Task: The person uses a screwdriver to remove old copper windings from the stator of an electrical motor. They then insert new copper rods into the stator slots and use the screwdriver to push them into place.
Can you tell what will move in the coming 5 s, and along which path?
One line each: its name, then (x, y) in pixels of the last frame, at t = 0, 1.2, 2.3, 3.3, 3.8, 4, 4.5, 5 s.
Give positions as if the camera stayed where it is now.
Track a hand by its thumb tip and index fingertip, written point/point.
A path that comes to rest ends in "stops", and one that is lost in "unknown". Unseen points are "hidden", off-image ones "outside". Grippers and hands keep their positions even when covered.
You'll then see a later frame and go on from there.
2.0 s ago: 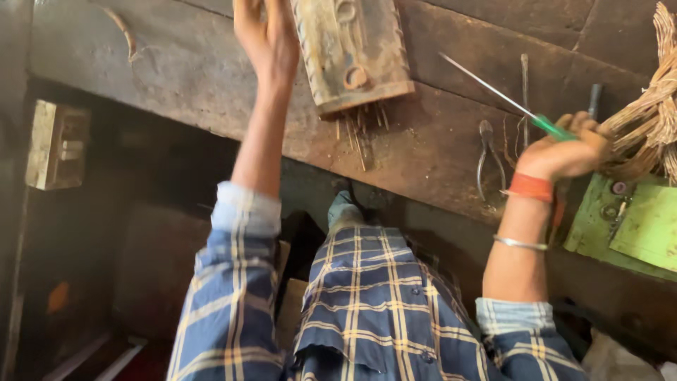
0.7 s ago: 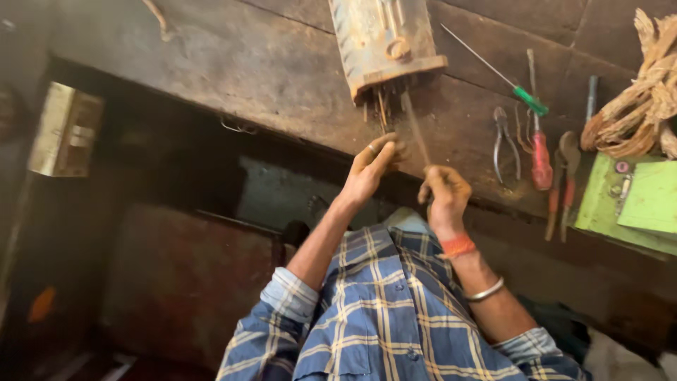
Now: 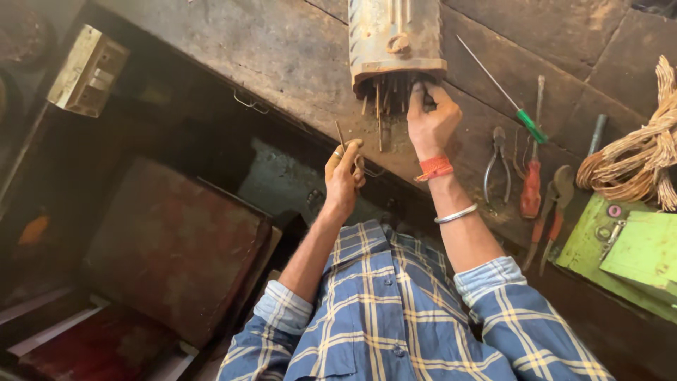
bundle of thin brown rods: (346, 148) (351, 164) (344, 166) (350, 163) (342, 160) (348, 163) (335, 160) (351, 160)
left hand: (353, 145)/(360, 143) (345, 137)/(352, 140) (347, 141)/(351, 141) (349, 134)/(352, 137) (333, 136)/(340, 139) (348, 135)/(352, 137) (331, 134)/(332, 147) (350, 131)/(352, 140)
right hand: (416, 83)/(420, 81) (410, 102)/(407, 106) (403, 78)/(402, 86) (378, 166)/(381, 169) (391, 105)/(398, 107) (382, 159)/(385, 163) (396, 79)/(395, 90) (385, 150)/(385, 153)

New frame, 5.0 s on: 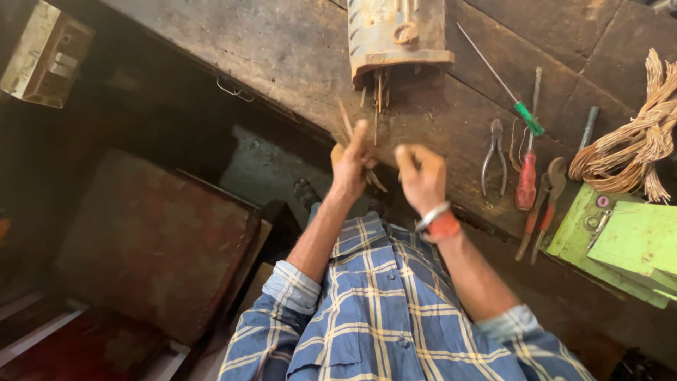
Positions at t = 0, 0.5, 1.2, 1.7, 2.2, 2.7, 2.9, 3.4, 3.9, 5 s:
bundle of thin brown rods: (359, 155) (350, 152) (341, 156) (348, 159) (341, 161) (353, 158) (348, 162) (354, 160) (340, 164) (330, 160)
left hand: (359, 125)/(360, 134) (342, 126)/(352, 134) (338, 133)/(345, 142) (340, 135)/(349, 131) (324, 131)/(336, 148) (349, 132)/(358, 139) (339, 130)/(346, 147) (349, 134)/(355, 141) (330, 135)/(341, 140) (322, 130)/(330, 144)
right hand: (396, 145)/(394, 148) (395, 130)/(398, 133) (406, 80)/(412, 81) (389, 136)/(390, 142) (385, 104)/(391, 105) (381, 161)/(384, 163) (385, 130)/(394, 132) (376, 162)/(378, 164) (389, 129)/(393, 131) (369, 126)/(372, 130)

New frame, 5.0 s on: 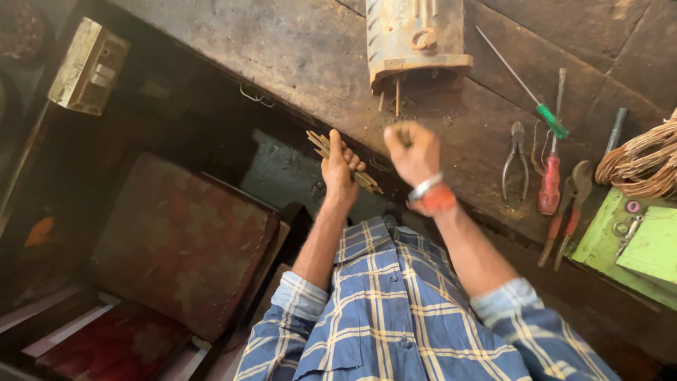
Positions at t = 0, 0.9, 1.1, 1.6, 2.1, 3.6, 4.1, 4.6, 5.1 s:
left hand: (337, 132)/(344, 146) (343, 128)/(351, 138) (354, 126)/(362, 132) (340, 132)/(349, 141) (346, 127)/(354, 137) (348, 130)/(355, 135) (338, 129)/(347, 138) (354, 133)/(358, 145) (353, 134)/(360, 144)
right hand: (384, 129)/(387, 133) (409, 100)/(408, 114) (385, 160)/(391, 169) (412, 70)/(408, 78) (408, 73)/(405, 81) (375, 179)/(382, 184) (420, 64)/(415, 75) (421, 135)/(420, 140) (431, 110)/(434, 127)

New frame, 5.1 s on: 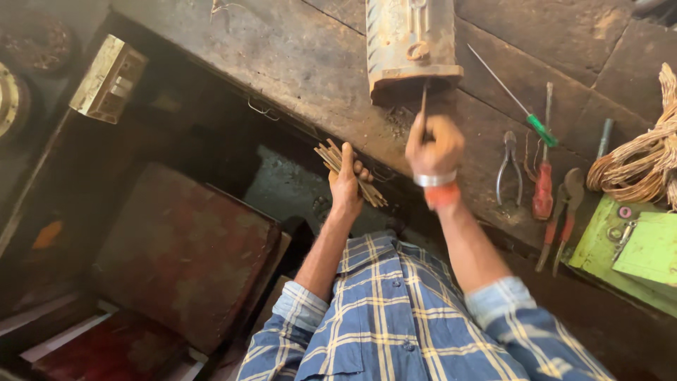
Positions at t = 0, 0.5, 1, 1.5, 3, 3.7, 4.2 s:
motor stator housing: (411, 42) (411, 42) (411, 42) (411, 42) (411, 42) (411, 42) (416, 18)
bundle of thin brown rods: (351, 175) (357, 172) (365, 171) (340, 174) (333, 175) (330, 170) (377, 75)
left hand: (348, 144)/(355, 153) (356, 143)/(360, 154) (364, 150)/(368, 150) (334, 150)/(337, 153) (330, 149)/(331, 155) (335, 140)/(339, 154) (419, 57)/(399, 52)
right hand: (418, 118)/(422, 134) (428, 103)/(420, 109) (399, 188)/(395, 196) (430, 113)/(432, 110) (401, 128)/(400, 103) (462, 95)/(463, 105) outside

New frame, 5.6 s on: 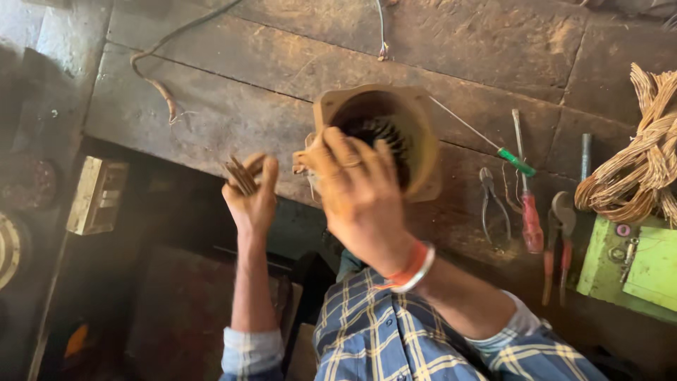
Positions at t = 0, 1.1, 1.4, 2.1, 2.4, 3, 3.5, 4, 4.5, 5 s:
green-handled screwdriver: (488, 141) (488, 141) (494, 150) (554, 145) (508, 148) (477, 117) (431, 105) (340, 73) (396, 70) (409, 82)
motor stator housing: (378, 143) (334, 138) (334, 138) (338, 147) (335, 148) (333, 153) (335, 155) (348, 156) (343, 155) (343, 152)
bundle of thin brown rods: (244, 178) (258, 210) (239, 203) (259, 172) (260, 171) (260, 170) (262, 173) (271, 172) (262, 174) (251, 171)
left hand: (273, 163)/(263, 156) (274, 192)/(275, 201) (258, 182)/(258, 185) (293, 157)/(283, 149) (296, 161)/(285, 148) (293, 162)/(287, 150) (292, 163)/(290, 153) (301, 164)/(297, 159) (295, 166)/(291, 159) (285, 165)/(281, 157)
right hand: (322, 180)/(316, 147) (474, 182)/(478, 179) (521, 172)/(519, 158) (565, 180)/(570, 182) (530, 156)/(531, 161) (500, 104)/(499, 120) (436, 101)/(446, 113) (318, 73)/(333, 80) (417, 67)/(419, 74) (420, 79)/(415, 81)

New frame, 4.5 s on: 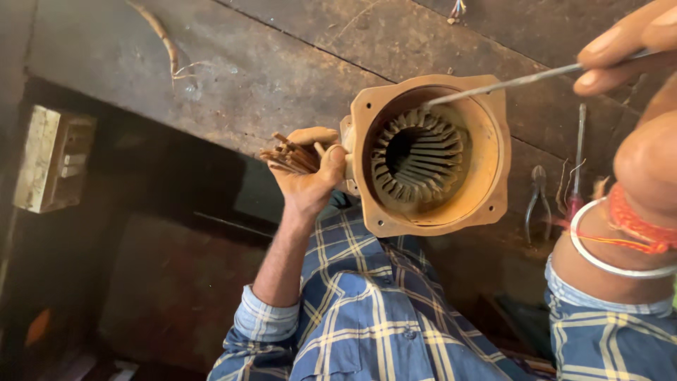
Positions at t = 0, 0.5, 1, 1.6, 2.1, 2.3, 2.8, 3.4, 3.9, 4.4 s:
green-handled screwdriver: (577, 69) (606, 97) (584, 110) (522, 107) (473, 93) (606, 70) (590, 190) (568, 221) (478, 210) (493, 225)
left hand: (339, 150)/(330, 137) (329, 151)/(316, 134) (331, 151)/(319, 132) (328, 143)/(320, 129) (330, 142)/(321, 127) (331, 144)/(323, 131) (343, 160)/(331, 137) (336, 164)/(322, 140) (343, 163)/(330, 140) (343, 163)/(334, 140)
right hand: (634, 80)/(605, 78) (630, 98)/(611, 96) (589, 99)/(567, 112) (471, 123)/(498, 102) (447, 115)/(465, 92) (585, 81)/(603, 50) (624, 206)/(609, 183) (587, 254)/(561, 221) (447, 216)/(464, 186) (470, 229)/(492, 207)

